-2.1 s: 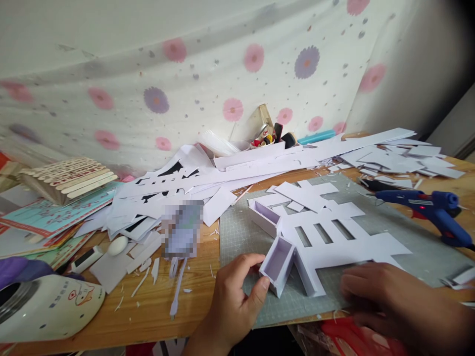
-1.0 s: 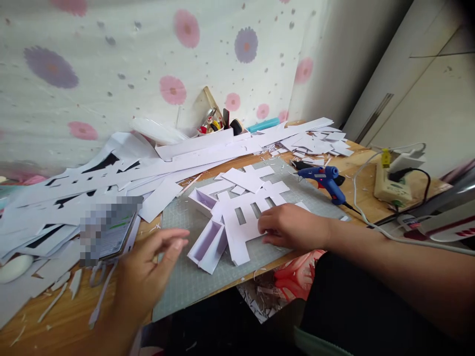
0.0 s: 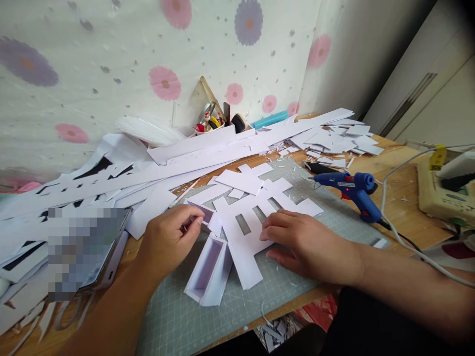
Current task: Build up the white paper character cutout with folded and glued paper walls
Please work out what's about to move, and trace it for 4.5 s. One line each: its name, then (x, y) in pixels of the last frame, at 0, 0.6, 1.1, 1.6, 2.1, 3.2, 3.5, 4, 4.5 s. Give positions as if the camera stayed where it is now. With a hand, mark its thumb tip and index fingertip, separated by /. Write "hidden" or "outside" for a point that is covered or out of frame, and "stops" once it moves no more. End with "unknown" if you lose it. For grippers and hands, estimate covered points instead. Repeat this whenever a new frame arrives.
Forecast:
left hand: (199, 217)/(203, 219) (221, 238)/(223, 245) (225, 242)/(228, 248) (224, 241)/(229, 247) (215, 232)/(223, 234) (192, 212)/(197, 212) (195, 214)/(200, 215) (202, 220)/(194, 227) (203, 225)/(204, 233)
right hand: (270, 252)/(263, 247) (263, 258)/(244, 254) (258, 278)/(232, 270) (258, 293)/(259, 286) (269, 265)/(272, 276) (210, 245)/(208, 253) (222, 242)/(207, 252) (222, 255)/(212, 263) (230, 264)/(217, 268)

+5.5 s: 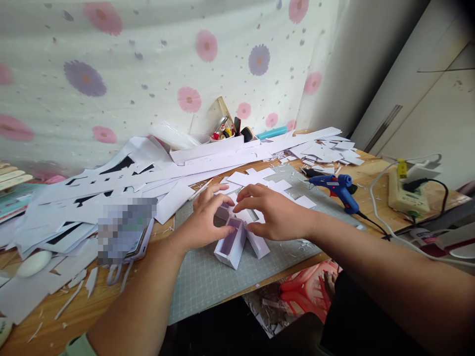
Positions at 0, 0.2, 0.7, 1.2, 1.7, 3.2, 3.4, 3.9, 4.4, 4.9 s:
white rectangular paper strip: (246, 180) (246, 180) (246, 180) (246, 180) (246, 180) (246, 180) (246, 180) (246, 180) (246, 180) (257, 188)
left hand: (231, 226)/(233, 208) (232, 225)/(233, 210) (226, 214)/(224, 215) (220, 207)/(221, 210) (229, 248)/(233, 234) (191, 257)/(192, 260) (197, 252)/(196, 269) (213, 182)/(212, 180) (212, 189)/(212, 187) (225, 195)/(224, 180)
right hand: (250, 225)/(233, 217) (252, 230)/(233, 223) (249, 235)/(234, 228) (238, 254)/(234, 219) (236, 257)/(233, 216) (289, 232)/(280, 230) (296, 212)/(287, 214) (302, 187)/(293, 186) (257, 190)/(257, 184) (284, 193)/(269, 176)

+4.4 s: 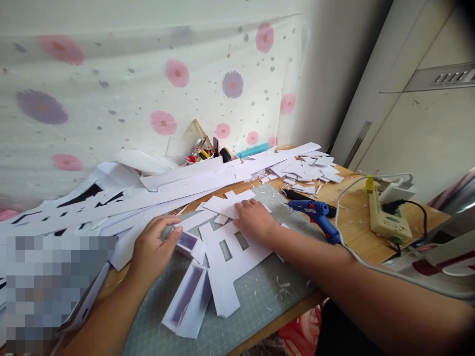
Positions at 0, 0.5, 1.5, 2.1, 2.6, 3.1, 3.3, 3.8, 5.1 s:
white rectangular paper strip: (224, 207) (230, 221) (241, 256) (239, 256) (241, 259) (239, 259) (240, 258) (240, 259) (237, 242)
left hand: (179, 227)/(181, 222) (190, 236)/(191, 217) (203, 262)/(219, 261) (203, 260)/(215, 261) (203, 261)/(217, 266) stops
right hand: (235, 219)/(236, 211) (260, 226)/(242, 208) (262, 242)/(251, 240) (257, 244)/(255, 249) (257, 245)/(255, 251) (256, 246)/(254, 250) (256, 245)/(253, 249) (257, 247)/(256, 249) (246, 234)/(250, 244)

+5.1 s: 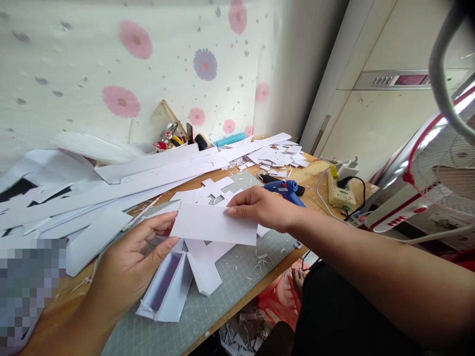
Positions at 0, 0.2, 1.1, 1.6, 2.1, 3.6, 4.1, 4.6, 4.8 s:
white rectangular paper strip: (215, 223) (208, 229) (204, 247) (202, 254) (202, 258) (202, 259) (196, 270) stops
right hand: (224, 213)/(228, 223) (217, 219)/(223, 230) (189, 259)/(191, 246) (193, 250)/(200, 241) (201, 251)/(192, 232) (198, 242)/(192, 246) (201, 257)/(198, 263) (201, 255)/(198, 266) (201, 255)/(196, 263)

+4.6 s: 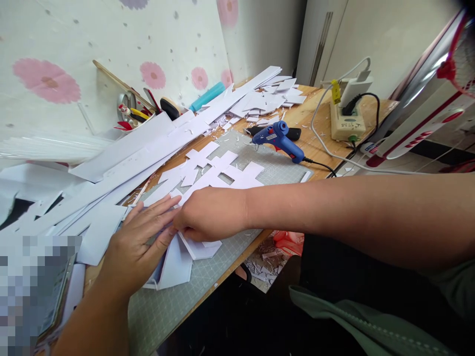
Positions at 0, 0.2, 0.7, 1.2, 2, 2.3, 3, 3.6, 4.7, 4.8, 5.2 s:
white rectangular paper strip: (188, 244) (188, 245) (188, 245) (187, 243) (194, 226) stops
black utility knife: (266, 130) (266, 130) (266, 130) (266, 130) (266, 130) (265, 130) (207, 158) (221, 116) (305, 135) (307, 133) (307, 80)
left hand: (173, 227)/(184, 210) (173, 228)/(184, 209) (173, 228)/(184, 207) (171, 229)/(186, 208) (176, 228)/(186, 212) (179, 230)/(185, 212) (180, 231)/(190, 212) stops
right hand: (187, 229)/(188, 239) (187, 229)/(187, 236) (186, 228)/(188, 234) (185, 231)/(184, 235) (269, 121)/(269, 116) (270, 127)/(271, 121) (170, 138)/(196, 133) (198, 130)/(203, 122) (278, 143)/(286, 138) (282, 139)/(289, 134) (280, 62)/(273, 94)

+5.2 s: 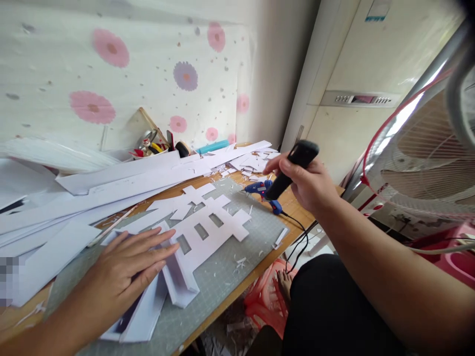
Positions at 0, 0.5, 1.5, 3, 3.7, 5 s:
white rectangular paper strip: (177, 266) (177, 266) (177, 270) (166, 214) (123, 272) (145, 261)
black utility knife: (289, 171) (207, 232) (193, 224) (194, 256) (211, 235) (195, 246)
left hand: (165, 268)/(178, 247) (164, 267)/(178, 247) (161, 263)/(180, 246) (125, 249)/(126, 228) (88, 316)/(104, 245) (151, 292)/(138, 233)
right hand: (276, 163)/(269, 173) (196, 267)/(205, 253) (185, 263)/(198, 243) (195, 244)/(187, 246) (173, 226)/(188, 227) (157, 245)/(173, 233)

